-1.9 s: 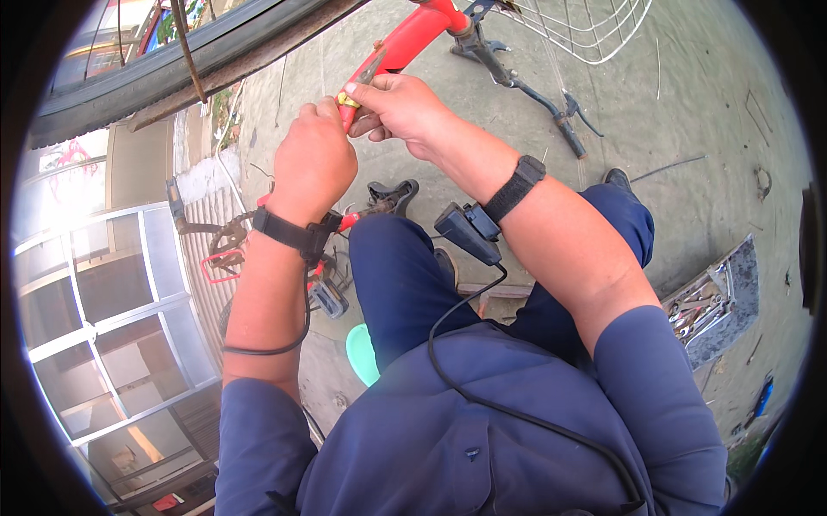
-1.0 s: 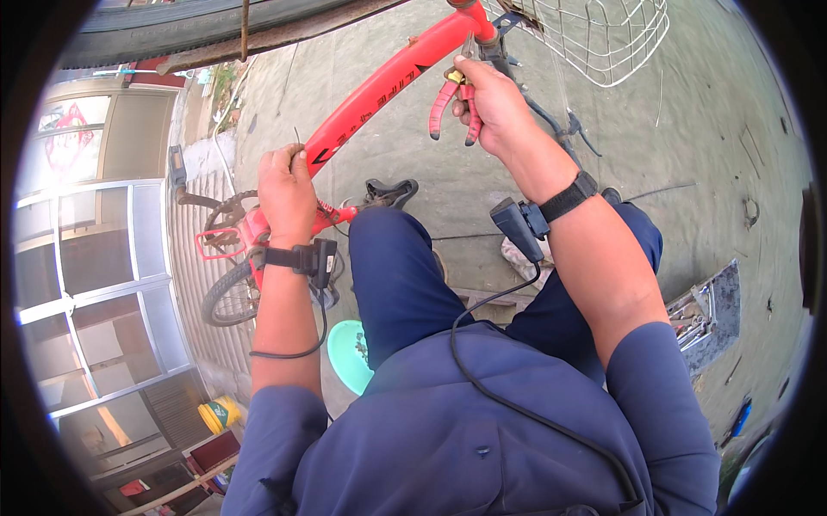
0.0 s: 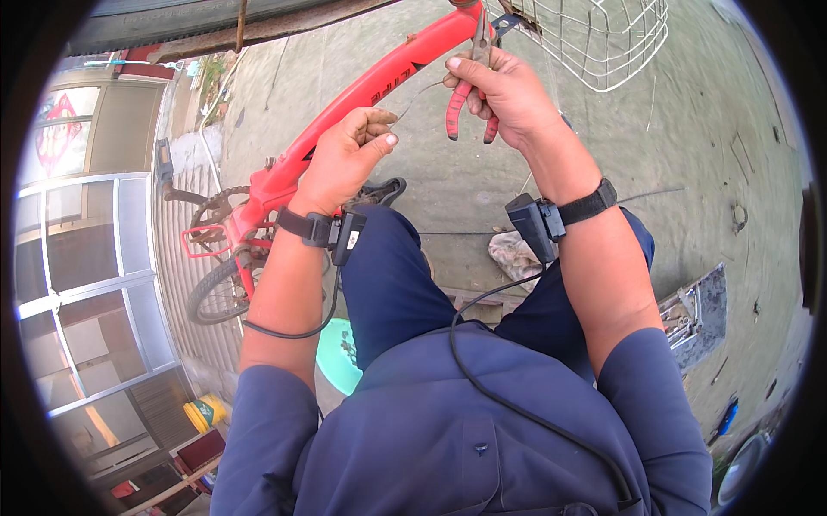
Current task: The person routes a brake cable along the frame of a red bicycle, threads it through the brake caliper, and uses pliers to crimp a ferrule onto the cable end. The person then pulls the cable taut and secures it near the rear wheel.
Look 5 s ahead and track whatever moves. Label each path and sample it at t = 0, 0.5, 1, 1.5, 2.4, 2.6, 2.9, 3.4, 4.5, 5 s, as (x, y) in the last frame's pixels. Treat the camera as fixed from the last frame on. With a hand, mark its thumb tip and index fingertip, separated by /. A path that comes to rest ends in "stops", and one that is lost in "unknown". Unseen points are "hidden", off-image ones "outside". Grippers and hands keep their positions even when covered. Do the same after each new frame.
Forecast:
red-handled needle-nose pliers: (477, 77) (482, 77) (443, 126) (498, 89) (485, 38) (487, 35) (486, 33) (487, 33) (489, 263) (488, 92)
black brake cable: (424, 89) (318, 176) (388, 108) (431, 89) (426, 40) (426, 36) (424, 36) (430, 36) (457, 28) (452, 28)
left hand: (394, 138)/(393, 120) (312, 142)/(310, 136) (249, 127)/(262, 117) (246, 149)/(254, 143) (287, 189)/(294, 185) (299, 192)/(309, 190) (330, 145)/(331, 140) (391, 53)/(380, 53) (405, 50)/(394, 57) (405, 51)/(396, 57)
right hand: (450, 58)/(454, 68) (457, 58)/(454, 69) (410, 128)/(408, 115) (474, 92)/(480, 92) (455, 40)/(469, 36) (453, 36)/(467, 34) (451, 38)/(465, 33) (450, 36)/(469, 31) (483, 281)/(480, 282) (485, 115)/(484, 110)

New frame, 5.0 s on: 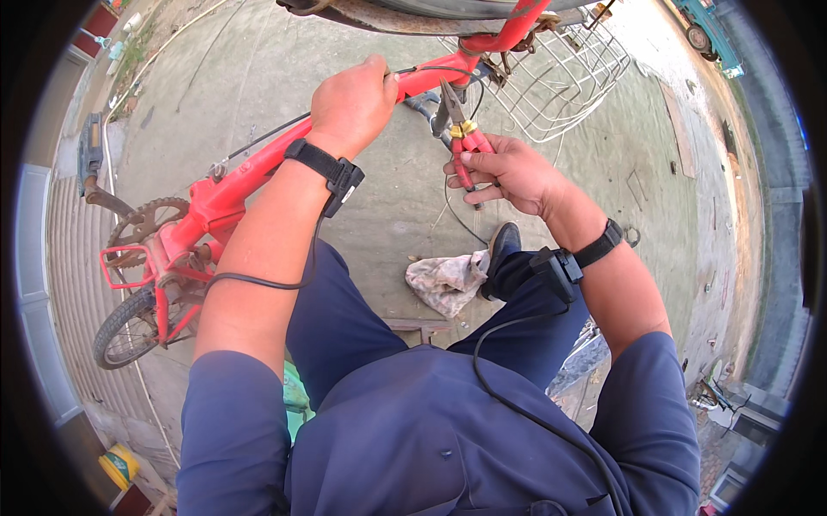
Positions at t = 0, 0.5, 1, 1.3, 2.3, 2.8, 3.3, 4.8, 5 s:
red-handled needle-nose pliers: (464, 134) (457, 125) (465, 118) (463, 118) (468, 116) (473, 99) (474, 84) (465, 102) (464, 91)
black brake cable: (445, 67) (444, 68) (445, 68) (444, 68) (444, 68) (442, 67) (412, 71) (440, 66) (440, 66)
right hand: (461, 156)/(451, 149) (454, 140)/(447, 140) (464, 136)/(458, 137) (462, 134)/(458, 136) (466, 135)/(469, 139) (475, 118)/(486, 131) (489, 94)/(484, 108) (470, 117)/(466, 129) (474, 99)/(470, 115)

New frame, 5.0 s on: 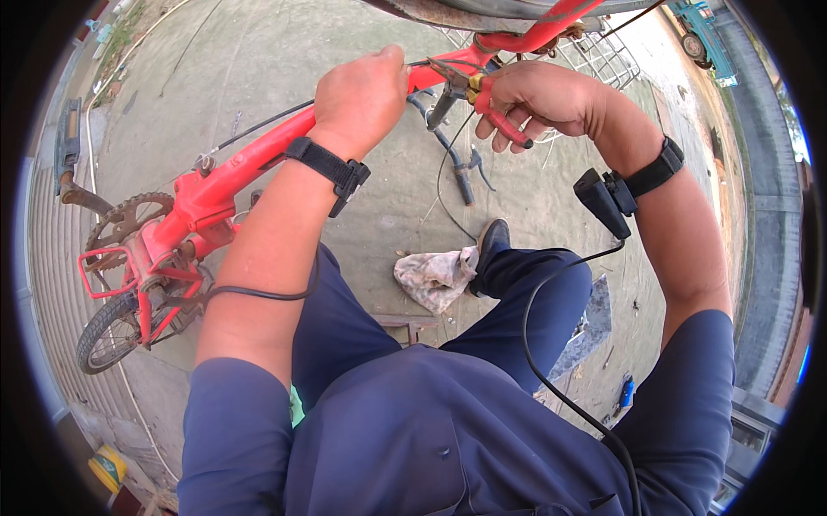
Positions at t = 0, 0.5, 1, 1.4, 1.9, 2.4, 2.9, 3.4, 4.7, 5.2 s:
red-handled needle-nose pliers: (478, 89) (476, 98) (463, 113) (469, 111) (488, 103) (491, 93) (489, 86) (480, 102) stops
black brake cable: (451, 61) (451, 62) (450, 65) (453, 64) (451, 64) (450, 65) (419, 68) (451, 66) stops
right hand: (489, 99)/(480, 114) (481, 113)/(483, 127) (467, 135)/(466, 143) (474, 126)/(460, 129) (507, 116)/(486, 121) (511, 105)/(499, 114) (508, 100)/(501, 114) (488, 114)/(485, 130) (494, 108)/(488, 124) (500, 113)/(485, 122)

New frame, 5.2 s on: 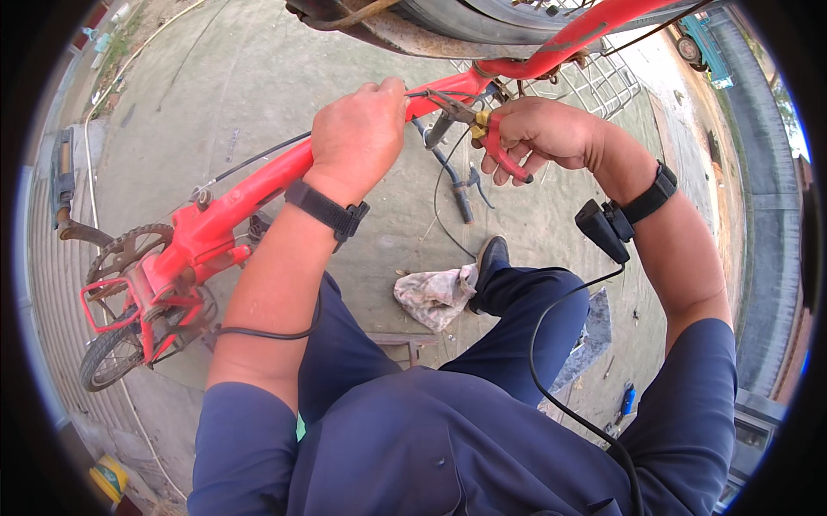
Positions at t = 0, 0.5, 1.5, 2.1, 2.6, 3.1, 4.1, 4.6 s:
red-handled needle-nose pliers: (483, 126) (488, 126) (474, 132) (471, 137) (466, 165) (449, 153) (413, 180) (430, 168)
left hand: (402, 104)/(388, 104) (400, 103)/(388, 104) (402, 103)/(387, 104) (402, 103)/(388, 103) (401, 107)/(391, 103) (396, 105)/(394, 98) (418, 214)/(408, 192) (405, 183)/(398, 172)
right hand: (500, 142)/(485, 149) (511, 141)/(492, 143) (488, 137)/(478, 156) (485, 154)/(469, 159) (478, 186)/(453, 168) (455, 177)/(429, 145) (422, 203)/(402, 191) (448, 186)/(437, 186)

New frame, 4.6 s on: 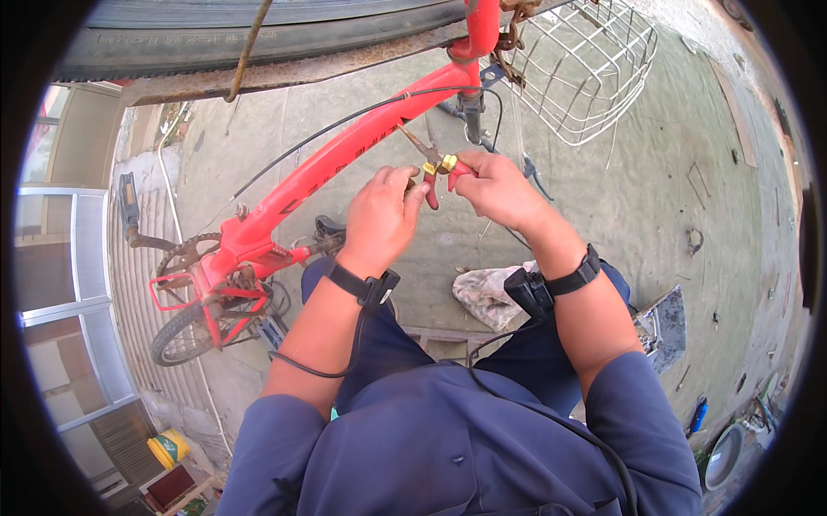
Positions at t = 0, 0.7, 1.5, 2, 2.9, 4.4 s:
red-handled needle-nose pliers: (439, 165) (449, 157) (462, 135) (475, 144) (467, 240) (461, 260)
black brake cable: (428, 90) (431, 90) (428, 92) (416, 93) (400, 92) (346, 334)
left hand: (415, 183)/(408, 173) (351, 116)/(348, 115) (357, 115)/(357, 108) (269, 189)/(269, 181) (268, 326)/(269, 319) (268, 384)/(268, 378)
right hand: (458, 181)/(451, 182) (461, 166)/(457, 169) (463, 135)/(466, 148) (478, 144)/(483, 160) (472, 243)/(479, 244) (371, 341)/(368, 338)

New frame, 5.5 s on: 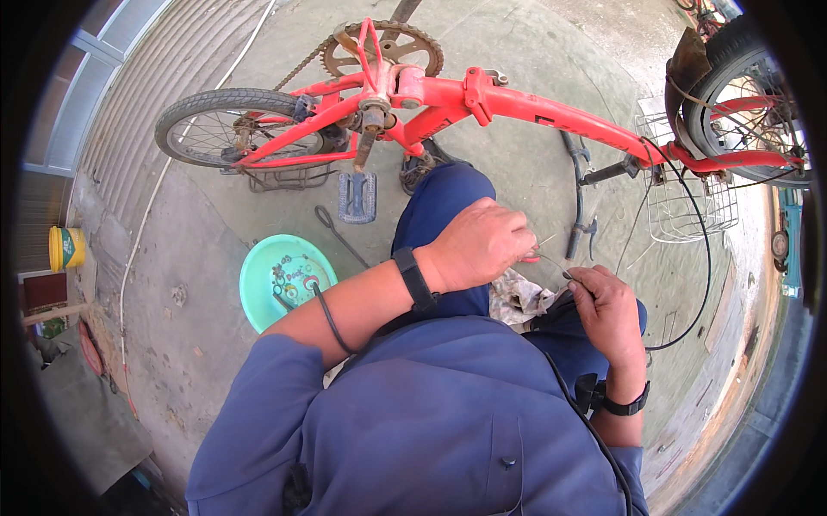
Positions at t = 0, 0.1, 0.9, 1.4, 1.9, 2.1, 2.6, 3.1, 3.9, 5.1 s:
black brake cable: (708, 252) (714, 246) (738, 225) (732, 205) (724, 206) (720, 204) (702, 189) (675, 183) (639, 221) (681, 186)
left hand: (524, 252)/(519, 248) (521, 246)/(518, 238) (488, 188)/(488, 178) (479, 183)/(478, 172) (476, 178)/(475, 168) (476, 179)/(476, 169) (477, 150)/(479, 140) (501, 94)/(502, 88) (445, 83)/(438, 80) (429, 95)/(422, 91)
right hand: (576, 286)/(571, 276) (585, 282)/(582, 273) (623, 178)/(624, 171) (615, 154)/(614, 147) (619, 150)/(618, 142) (619, 151)/(618, 145) (602, 131)/(599, 127) (571, 119)/(567, 116) (589, 263)/(603, 239) (653, 188)/(648, 186)

